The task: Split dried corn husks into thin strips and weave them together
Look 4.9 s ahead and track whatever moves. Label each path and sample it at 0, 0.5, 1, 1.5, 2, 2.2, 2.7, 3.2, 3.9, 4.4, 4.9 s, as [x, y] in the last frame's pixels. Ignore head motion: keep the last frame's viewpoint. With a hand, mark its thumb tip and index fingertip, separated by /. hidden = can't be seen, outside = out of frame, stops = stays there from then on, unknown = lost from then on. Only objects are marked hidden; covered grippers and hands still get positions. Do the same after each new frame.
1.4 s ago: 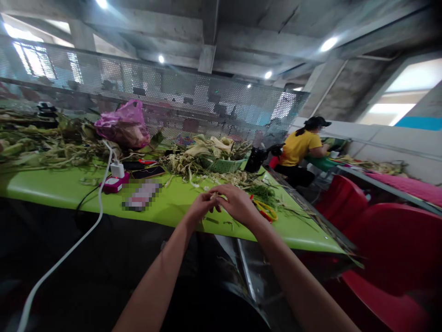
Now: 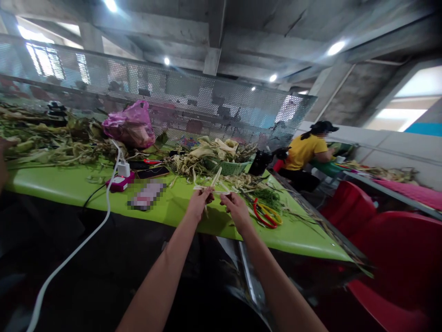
woven bundle of corn husk strips: [210, 191] [214, 193] [222, 199] [224, 199] [226, 202] [219, 197] [221, 195] [216, 193] [216, 195] [214, 194] [222, 195]
left hand: [212, 187]/[213, 190] [213, 188]/[212, 194] [226, 200]/[224, 203] [229, 202]/[228, 201] [232, 207]/[232, 213] [219, 191]/[228, 203] [220, 192]/[221, 198] [215, 189]/[216, 194] [217, 191]/[215, 197] [215, 190]/[212, 196] [224, 196]/[223, 199]
right hand: [221, 196]/[221, 199] [227, 194]/[228, 196] [228, 188]/[229, 193] [215, 192]/[215, 193] [222, 178]/[222, 179] [232, 180]/[234, 174] [224, 191]/[225, 194] [222, 193]/[223, 199] [224, 197]/[225, 201] [225, 197]/[226, 200] [224, 191]/[225, 195]

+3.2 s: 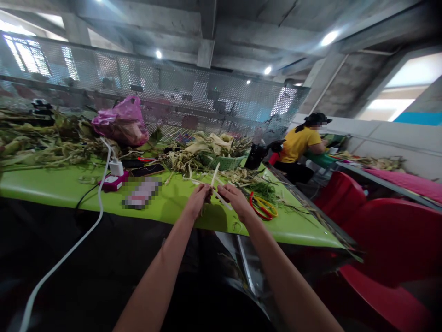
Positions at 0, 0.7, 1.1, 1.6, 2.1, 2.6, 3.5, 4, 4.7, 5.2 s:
left hand: [210, 184]/[212, 189] [212, 186]/[210, 192] [210, 185]/[207, 191] [219, 191]/[219, 194] [221, 193]/[221, 191] [223, 195]/[223, 194] [208, 184]/[211, 185] [208, 183]/[208, 184] [207, 184]/[207, 186] [212, 186]/[210, 188]
right hand: [217, 188]/[219, 194] [220, 191]/[221, 196] [221, 191]/[222, 195] [220, 186]/[221, 190] [219, 187]/[219, 185] [214, 187]/[213, 188] [218, 189]/[218, 190] [220, 186]/[221, 184] [211, 193]/[212, 197] [216, 190]/[214, 191]

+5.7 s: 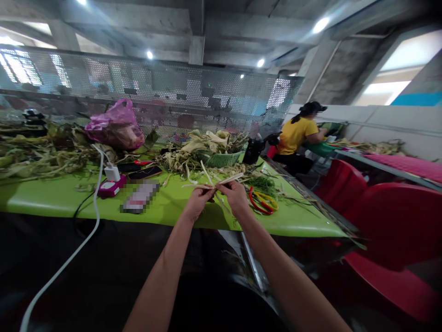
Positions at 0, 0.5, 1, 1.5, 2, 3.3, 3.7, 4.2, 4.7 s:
left hand: [216, 190]/[214, 191] [213, 188]/[210, 188] [190, 178]/[202, 181] [213, 191]/[217, 186] [217, 189]/[218, 189] [212, 187]/[213, 189] [214, 189]/[214, 195] [214, 188]/[214, 191] [210, 187]/[211, 189]

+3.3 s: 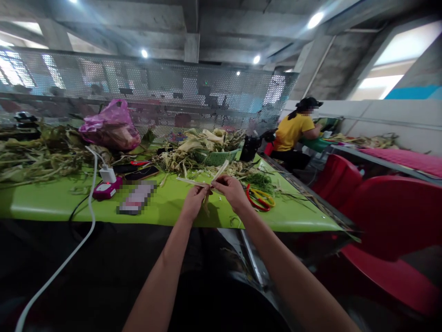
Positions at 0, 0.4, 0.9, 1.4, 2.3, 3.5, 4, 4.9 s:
woven bundle of corn husk strips: [209, 186] [209, 188] [208, 187] [206, 186] [199, 186] [205, 186] [205, 188] [208, 189]
left hand: [209, 186]/[210, 188] [210, 187]/[211, 193] [211, 187]/[210, 189] [206, 185]/[207, 187] [201, 182]/[201, 183] [207, 186]/[206, 186] [209, 190]/[205, 187] [210, 189]/[211, 189]
right hand: [212, 182]/[213, 183] [212, 182]/[214, 183] [211, 184]/[213, 185] [216, 186]/[217, 185] [210, 196]/[206, 188] [212, 183]/[214, 187] [212, 194]/[211, 190] [216, 192]/[214, 190]

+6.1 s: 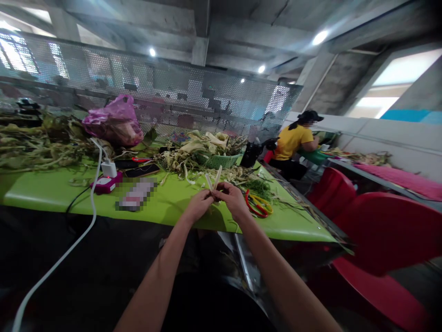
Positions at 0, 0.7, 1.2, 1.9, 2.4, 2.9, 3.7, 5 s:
left hand: [215, 197]/[219, 199] [216, 197]/[216, 200] [214, 198]/[212, 200] [213, 192]/[207, 191] [211, 191]/[208, 190] [210, 190]/[208, 192] [214, 192]/[210, 195] [209, 192]/[209, 190]
right hand: [213, 190]/[214, 188] [212, 194]/[211, 195] [216, 192]/[213, 193] [221, 191]/[218, 192] [222, 191]/[219, 193] [221, 192]/[217, 193] [219, 192]/[213, 188] [215, 190]/[216, 188]

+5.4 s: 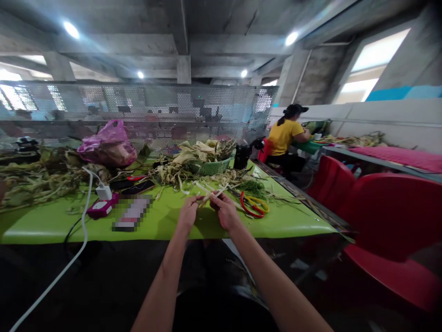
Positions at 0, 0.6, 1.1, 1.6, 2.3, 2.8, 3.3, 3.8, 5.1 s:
right hand: [213, 196]/[213, 195] [213, 196]/[212, 197] [207, 198]/[207, 201] [210, 201]/[211, 205] [213, 196]/[213, 200] [210, 200]/[211, 200] [214, 194]/[211, 195] [210, 197]/[210, 199] [203, 203]/[206, 201]

